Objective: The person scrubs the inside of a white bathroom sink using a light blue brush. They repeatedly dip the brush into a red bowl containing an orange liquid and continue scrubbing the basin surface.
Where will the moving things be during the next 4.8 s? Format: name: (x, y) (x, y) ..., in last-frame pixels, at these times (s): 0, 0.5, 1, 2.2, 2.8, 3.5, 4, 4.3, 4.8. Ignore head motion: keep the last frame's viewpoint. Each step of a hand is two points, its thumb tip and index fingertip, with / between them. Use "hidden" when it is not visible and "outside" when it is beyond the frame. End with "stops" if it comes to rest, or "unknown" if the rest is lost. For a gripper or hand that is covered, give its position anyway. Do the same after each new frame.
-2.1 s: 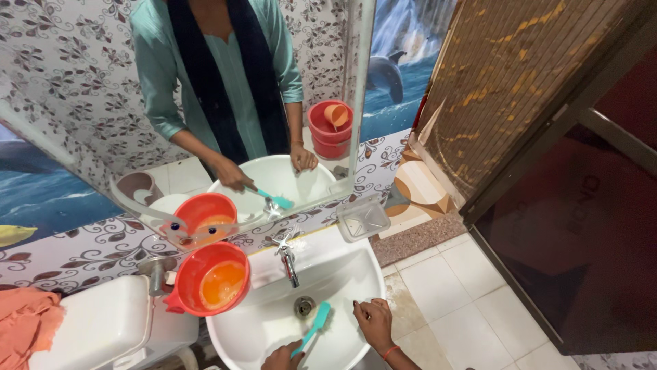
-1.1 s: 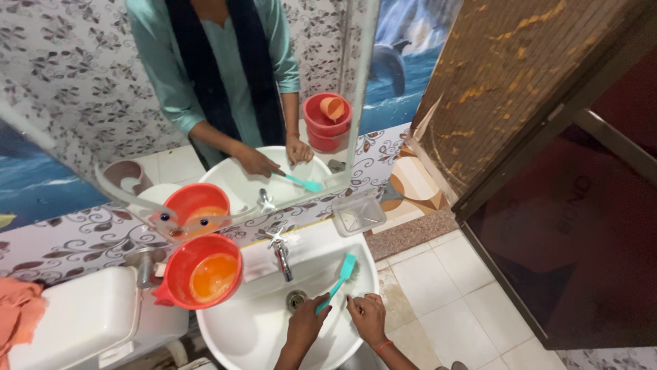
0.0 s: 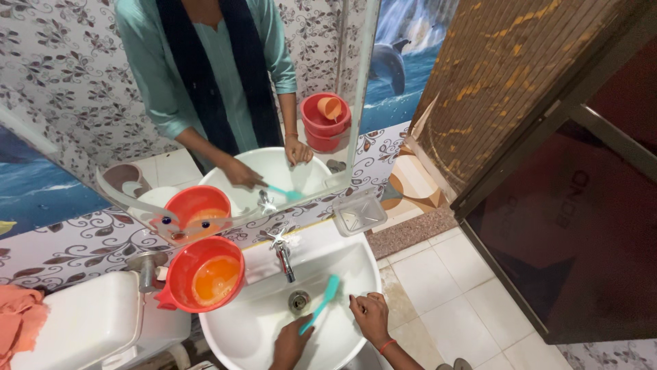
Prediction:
light blue scrub brush: (322, 304) (304, 314) (332, 297) (335, 283) (330, 293) (339, 286) (325, 310) (336, 296) (342, 286)
left hand: (314, 328)/(310, 314) (297, 335)/(293, 321) (325, 321)/(321, 308) (326, 310)/(322, 298) (321, 317)/(317, 304) (332, 311)/(327, 298) (317, 332)/(313, 319) (326, 320)/(321, 307) (333, 313)/(328, 299)

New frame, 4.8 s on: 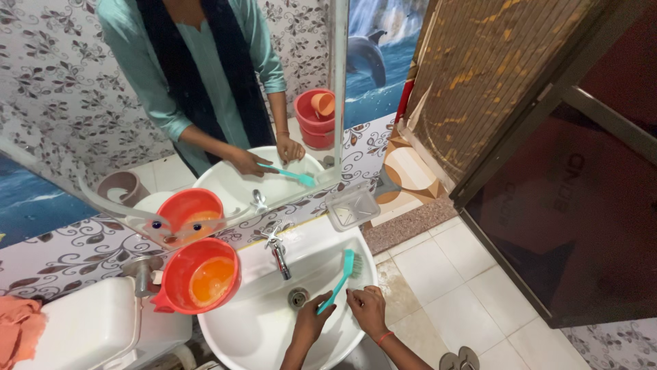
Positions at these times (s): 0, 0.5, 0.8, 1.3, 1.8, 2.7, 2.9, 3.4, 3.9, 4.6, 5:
light blue scrub brush: (341, 282) (326, 305) (339, 288) (341, 293) (312, 315) (327, 320) (344, 310) (289, 334) (284, 335) (286, 337) (334, 323)
left hand: (332, 309)/(328, 295) (318, 330)/(313, 317) (333, 310)/(327, 297) (335, 317)/(330, 304) (309, 340)/(302, 326) (330, 337)/(321, 329) (341, 340)/(334, 329) (285, 355)/(282, 337) (285, 357)/(279, 343) (287, 354)/(285, 341) (328, 348)/(326, 335)

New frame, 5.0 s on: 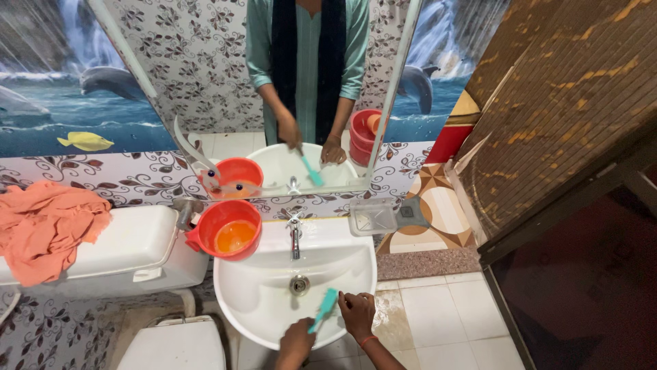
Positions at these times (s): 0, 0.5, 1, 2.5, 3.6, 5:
light blue scrub brush: (321, 313) (263, 305) (310, 314) (315, 315) (267, 305) (290, 311)
left hand: (309, 332)/(311, 322) (254, 323)/(257, 316) (302, 333)/(301, 320) (306, 335)/(305, 323) (260, 323)/(262, 313) (283, 328)/(283, 313)

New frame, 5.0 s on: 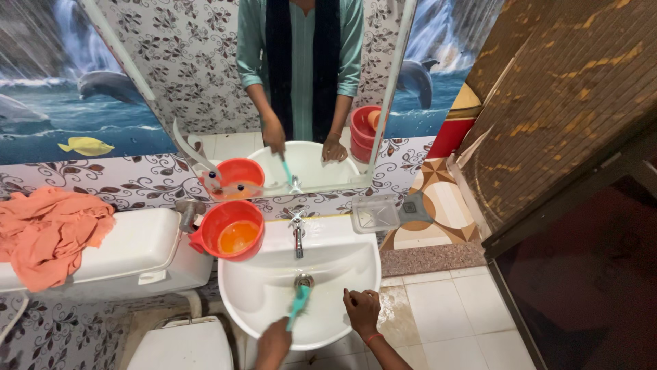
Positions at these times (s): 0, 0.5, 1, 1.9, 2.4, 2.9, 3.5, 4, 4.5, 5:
light blue scrub brush: (295, 309) (327, 310) (274, 303) (279, 304) (305, 312) (325, 314) (285, 310) (296, 314) (326, 318) (286, 313)
left hand: (288, 326)/(288, 312) (320, 332)/(318, 318) (268, 322)/(269, 313) (277, 326)/(276, 316) (299, 329)/(297, 317) (316, 335)/(313, 320) (283, 330)/(282, 316) (287, 334)/(289, 321) (315, 345)/(313, 330) (285, 334)/(282, 322)

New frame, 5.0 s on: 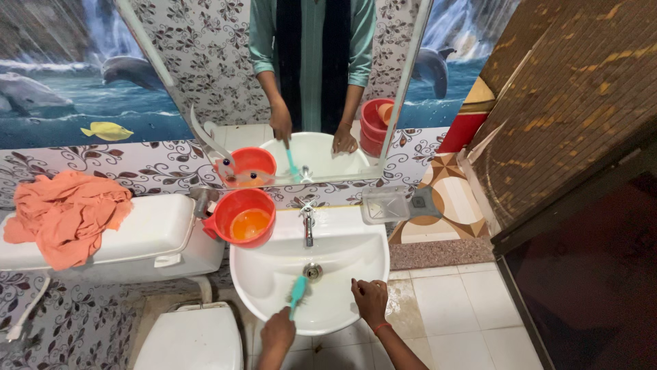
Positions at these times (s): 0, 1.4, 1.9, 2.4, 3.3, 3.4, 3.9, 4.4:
light blue scrub brush: (295, 300) (280, 297) (326, 305) (328, 299) (335, 294) (323, 295) (328, 295) (302, 294)
left hand: (292, 320)/(290, 309) (278, 318)/(275, 310) (320, 322)/(317, 310) (326, 319)/(321, 305) (334, 317)/(329, 302) (323, 316)/(317, 302) (327, 316)/(322, 302) (296, 313)/(297, 303)

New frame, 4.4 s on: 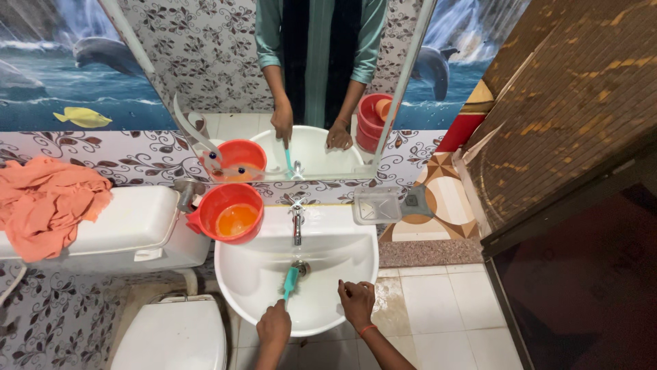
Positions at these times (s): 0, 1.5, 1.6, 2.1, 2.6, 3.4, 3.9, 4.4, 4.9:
light blue scrub brush: (287, 291) (292, 289) (305, 292) (289, 291) (308, 300) (312, 302) (322, 291) (325, 274) (316, 296)
left hand: (281, 310)/(282, 300) (286, 308)/(287, 297) (300, 312)/(299, 300) (285, 312)/(284, 302) (301, 320)/(299, 307) (301, 322)/(299, 308) (312, 308)/(312, 295) (316, 290)/(314, 278) (304, 314)/(305, 299)

